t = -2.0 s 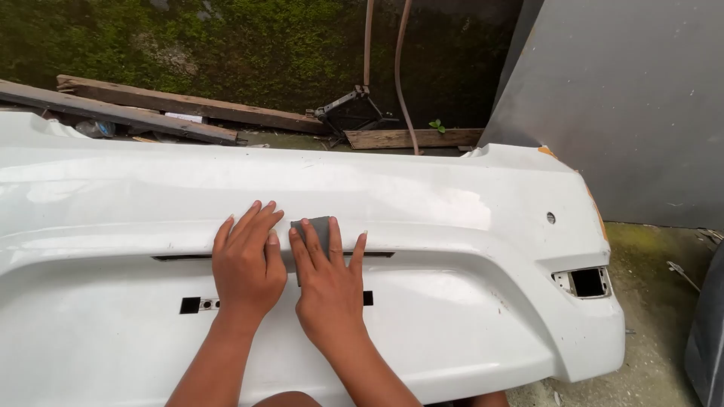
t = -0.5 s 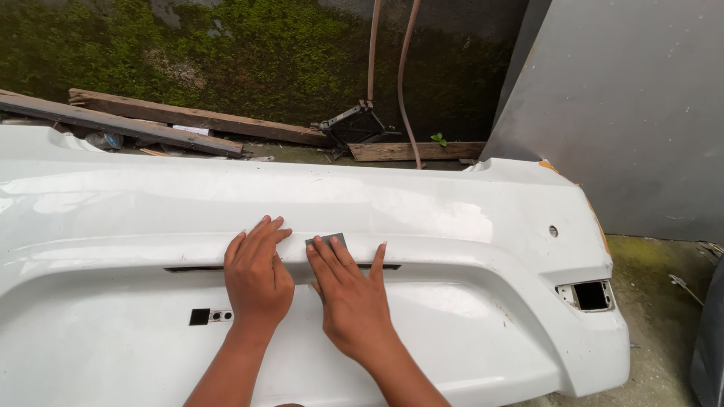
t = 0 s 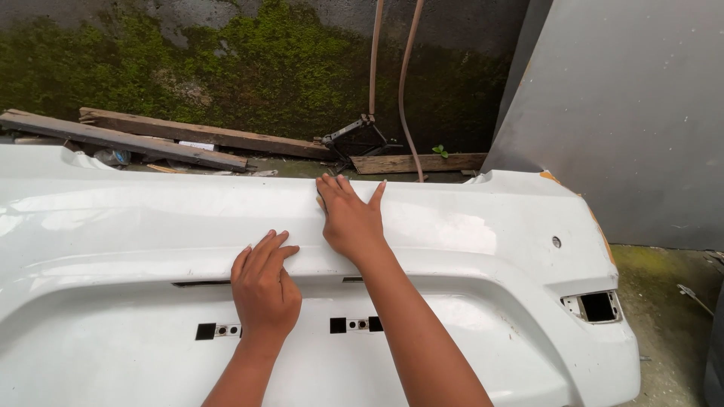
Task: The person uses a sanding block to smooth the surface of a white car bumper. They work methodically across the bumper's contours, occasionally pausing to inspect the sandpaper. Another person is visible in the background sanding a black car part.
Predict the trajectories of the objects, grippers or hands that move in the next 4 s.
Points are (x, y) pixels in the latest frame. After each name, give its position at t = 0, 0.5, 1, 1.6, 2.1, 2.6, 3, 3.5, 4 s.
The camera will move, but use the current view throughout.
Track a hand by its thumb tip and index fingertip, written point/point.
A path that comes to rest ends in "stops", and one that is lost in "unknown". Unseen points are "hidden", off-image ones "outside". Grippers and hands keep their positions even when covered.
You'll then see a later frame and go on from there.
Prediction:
small gray sandpaper pad: (326, 192) (340, 264) (358, 267) (355, 267) (332, 268) (373, 267) (337, 263) (414, 270) (344, 262)
left hand: (271, 273)/(295, 251) (272, 273)/(296, 252) (273, 270)/(297, 250) (288, 267)/(302, 252) stops
right hand: (327, 201)/(321, 182) (334, 298)/(325, 266) (364, 311)/(343, 269) (338, 299)/(337, 263) (332, 310)/(315, 267) (372, 315)/(357, 264) (343, 306)/(321, 263) (404, 308)/(399, 264) (338, 297)/(328, 261)

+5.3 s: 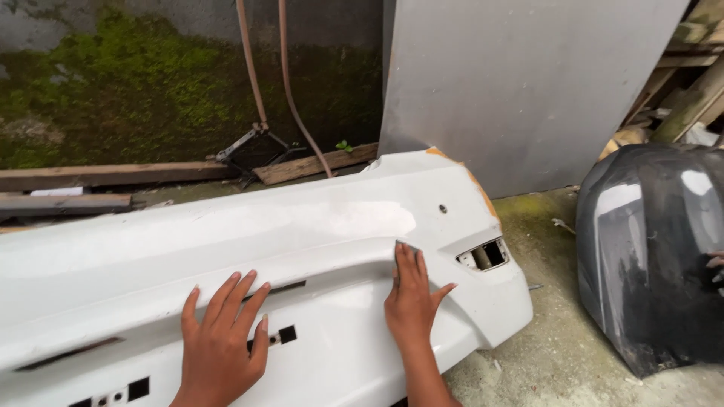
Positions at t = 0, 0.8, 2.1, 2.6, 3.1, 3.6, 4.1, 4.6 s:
small gray sandpaper pad: (407, 252) (396, 253) (378, 254) stops
left hand: (263, 319)/(269, 287) (357, 296)/(370, 259) (345, 299)/(364, 259) stops
right hand: (400, 274)/(398, 245) (382, 280)/(383, 247) (375, 278)/(365, 252) (369, 279)/(365, 250) (370, 278)/(366, 250) (370, 278)/(366, 249) (371, 271)/(371, 240) (370, 281)/(369, 247)

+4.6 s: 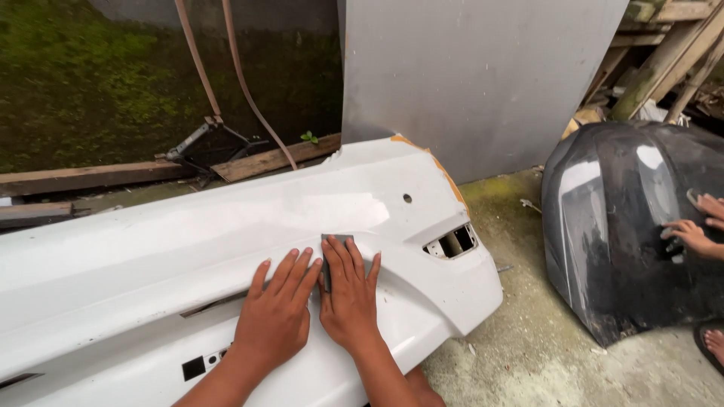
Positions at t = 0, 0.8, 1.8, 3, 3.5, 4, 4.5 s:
small gray sandpaper pad: (337, 246) (336, 247) (338, 248) (338, 245) (323, 241) (330, 232) (332, 241)
left hand: (297, 303)/(318, 262) (293, 304)/(317, 261) (292, 301)/(319, 261) (284, 263)/(271, 228) (286, 264)/(274, 226) (288, 260)/(274, 232) (285, 265)/(273, 226)
right hand: (327, 280)/(323, 244) (330, 280)/(322, 246) (329, 278)/(323, 246) (325, 276)/(323, 241) (309, 269)/(307, 237) (315, 253)/(315, 229) (326, 267)/(317, 241)

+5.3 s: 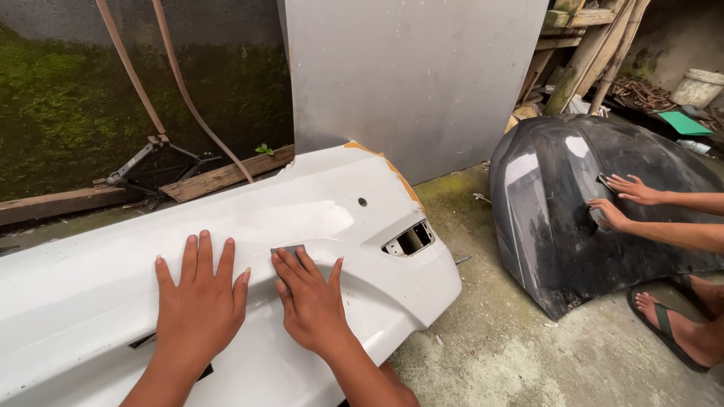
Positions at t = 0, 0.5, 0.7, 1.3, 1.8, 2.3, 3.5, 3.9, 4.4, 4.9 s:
small gray sandpaper pad: (288, 256) (277, 262) (269, 249) (270, 259) (281, 258) (285, 257) (266, 251) (267, 260) stops
right hand: (282, 284)/(272, 256) (268, 291)/(260, 263) (257, 276)/(252, 249) (262, 287)/(253, 261) (273, 281)/(268, 256) (275, 281)/(270, 256) (252, 278)/(249, 252) (257, 290)/(252, 261) (259, 299)/(254, 266) (255, 291)/(253, 261)

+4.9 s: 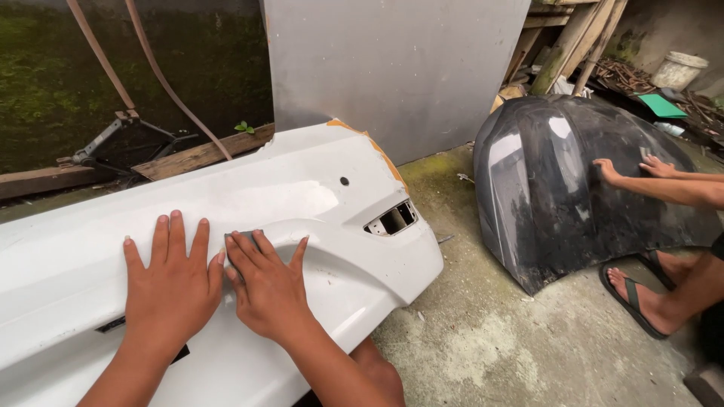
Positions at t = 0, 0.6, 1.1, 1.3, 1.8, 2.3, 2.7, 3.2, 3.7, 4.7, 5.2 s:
small gray sandpaper pad: (244, 241) (246, 244) (247, 248) (246, 246) (291, 223) (283, 235) (261, 243) (263, 240) (258, 246) (257, 249) (262, 245)
right hand: (231, 269)/(228, 239) (233, 277)/(230, 243) (237, 282)/(231, 248) (232, 276)/(230, 246) (283, 246)/(283, 219) (274, 260)/(274, 232) (249, 272)/(247, 243) (251, 269)/(247, 242) (248, 278)/(240, 249) (245, 277)/(239, 250) (258, 276)/(247, 247)

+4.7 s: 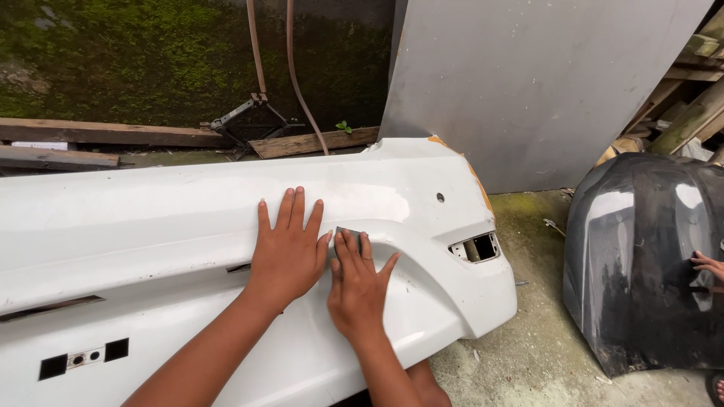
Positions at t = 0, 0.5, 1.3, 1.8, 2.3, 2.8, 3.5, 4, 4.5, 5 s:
small gray sandpaper pad: (352, 239) (356, 237) (357, 236) (343, 233) (369, 235) (393, 200) (384, 185) (362, 179) (309, 167) (381, 183)
right hand: (336, 261)/(337, 236) (345, 263)/(343, 235) (347, 262)/(348, 233) (334, 259)/(329, 233) (356, 261)/(356, 233) (383, 209)/(386, 196) (376, 191)/(378, 179) (360, 191)/(354, 172) (303, 172)/(295, 162) (376, 192)/(376, 177)

